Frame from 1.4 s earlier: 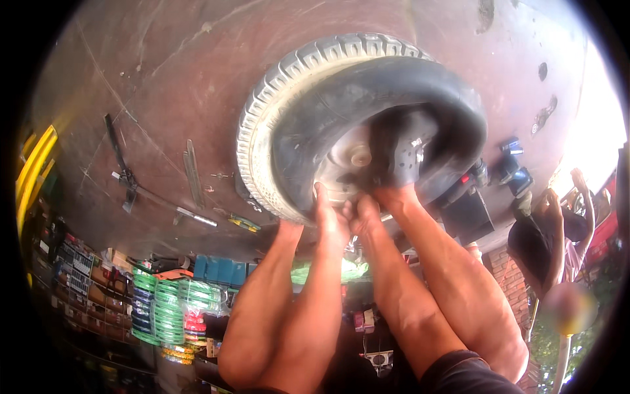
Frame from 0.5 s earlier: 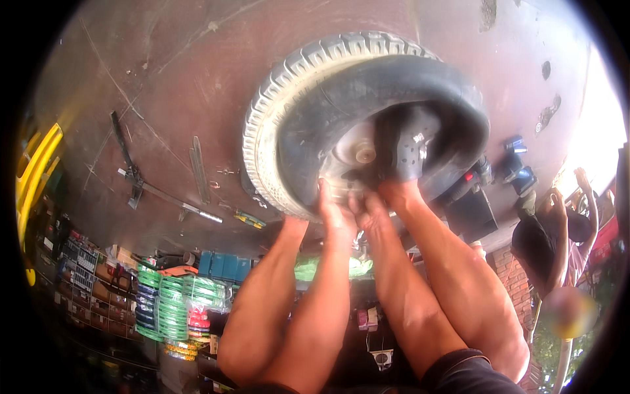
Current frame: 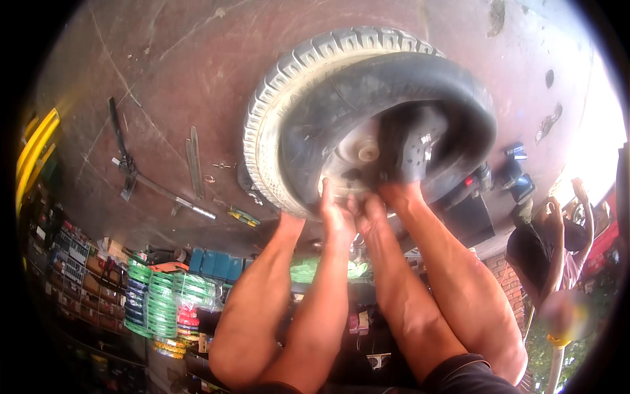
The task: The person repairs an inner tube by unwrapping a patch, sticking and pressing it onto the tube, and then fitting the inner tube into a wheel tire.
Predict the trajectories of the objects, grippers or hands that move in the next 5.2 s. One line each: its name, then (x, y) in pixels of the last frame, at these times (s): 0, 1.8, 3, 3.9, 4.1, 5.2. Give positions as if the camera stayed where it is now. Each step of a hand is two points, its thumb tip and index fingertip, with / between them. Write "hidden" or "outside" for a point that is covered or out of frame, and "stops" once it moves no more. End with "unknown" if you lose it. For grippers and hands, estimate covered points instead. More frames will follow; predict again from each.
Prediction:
black rubber inner tube: (379, 81) (372, 89) (355, 98) (367, 92) (367, 93) (380, 96)
left hand: (324, 178)/(335, 175) (329, 153)/(334, 163) (317, 152)/(324, 154) (320, 171)/(333, 175) (328, 192)/(339, 195) (319, 280)/(320, 270)
right hand: (358, 192)/(355, 188) (355, 174)/(352, 173) (341, 170)/(338, 167) (351, 190)/(347, 187) (354, 200)/(346, 198) (345, 281)/(348, 267)

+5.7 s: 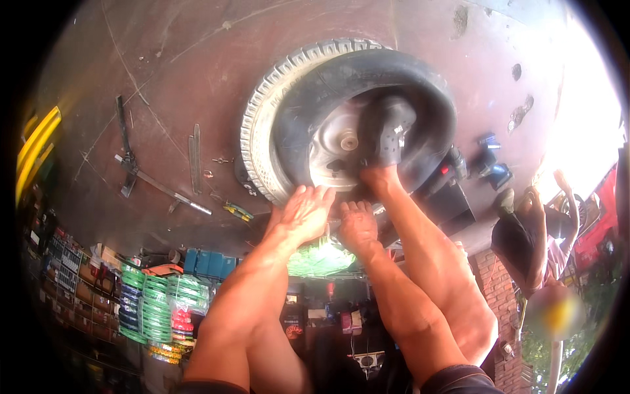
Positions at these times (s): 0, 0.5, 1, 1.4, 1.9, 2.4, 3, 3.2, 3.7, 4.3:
black rubber inner tube: (356, 71) (366, 63) (349, 65) (346, 69) (343, 73) (349, 69) (375, 56) (385, 50) (380, 58) (387, 64)
left hand: (320, 209)/(326, 191) (336, 208)/(337, 203) (323, 200)/(325, 196) (324, 200)/(324, 194) (321, 205)/(320, 196) (331, 211)/(327, 201) (353, 175)/(348, 176) (362, 158)/(361, 161) (345, 131)/(343, 143) (335, 126)/(349, 127)
right hand: (346, 218)/(344, 208) (350, 205)/(352, 199) (337, 185)/(336, 179) (331, 182)/(333, 179) (328, 189)/(334, 190) (338, 195)/(340, 194) (369, 201)/(370, 190) (375, 192)/(375, 180) (363, 189)/(366, 177) (360, 181)/(361, 164)

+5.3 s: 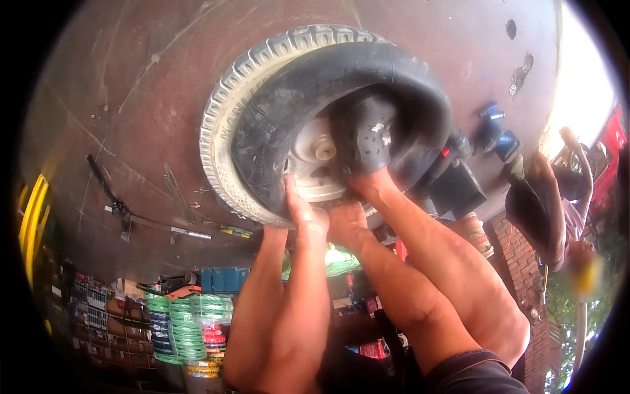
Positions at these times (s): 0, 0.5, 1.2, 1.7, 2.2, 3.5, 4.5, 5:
black rubber inner tube: (333, 69) (330, 72) (313, 80) (309, 76) (288, 106) (300, 145) (347, 123) (355, 109)
wheel with dusty tire: (324, 150) (320, 153) (319, 154) (322, 148) (312, 169) (306, 176) (321, 164) (319, 169)
left hand: (285, 176)/(303, 170) (286, 174)/(307, 166) (275, 181)/(303, 175) (271, 177)/(298, 171) (258, 198)/(282, 190) (257, 210)/(272, 203) (287, 199)/(302, 208) (288, 174)/(309, 168)
right hand: (322, 224)/(330, 209) (325, 227)/(333, 214) (327, 190)/(316, 186) (320, 185)/(309, 182) (298, 217)/(308, 196) (308, 247)/(301, 235) (329, 262)/(334, 254) (337, 240)/(342, 232)

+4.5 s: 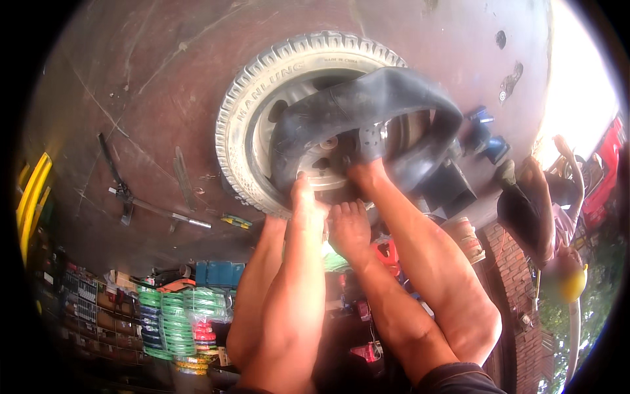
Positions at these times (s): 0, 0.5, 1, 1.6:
black rubber inner tube: (352, 104) (359, 95) (337, 114) (343, 105)
wheel with dusty tire: (327, 144) (329, 143) (313, 160) (319, 154)
left hand: (299, 166)/(310, 178) (301, 144)/(318, 143) (285, 163)/(304, 156) (290, 157)/(310, 150)
right hand: (333, 219)/(337, 214) (341, 199)/(345, 194) (331, 175)/(326, 173) (329, 160)/(319, 157)

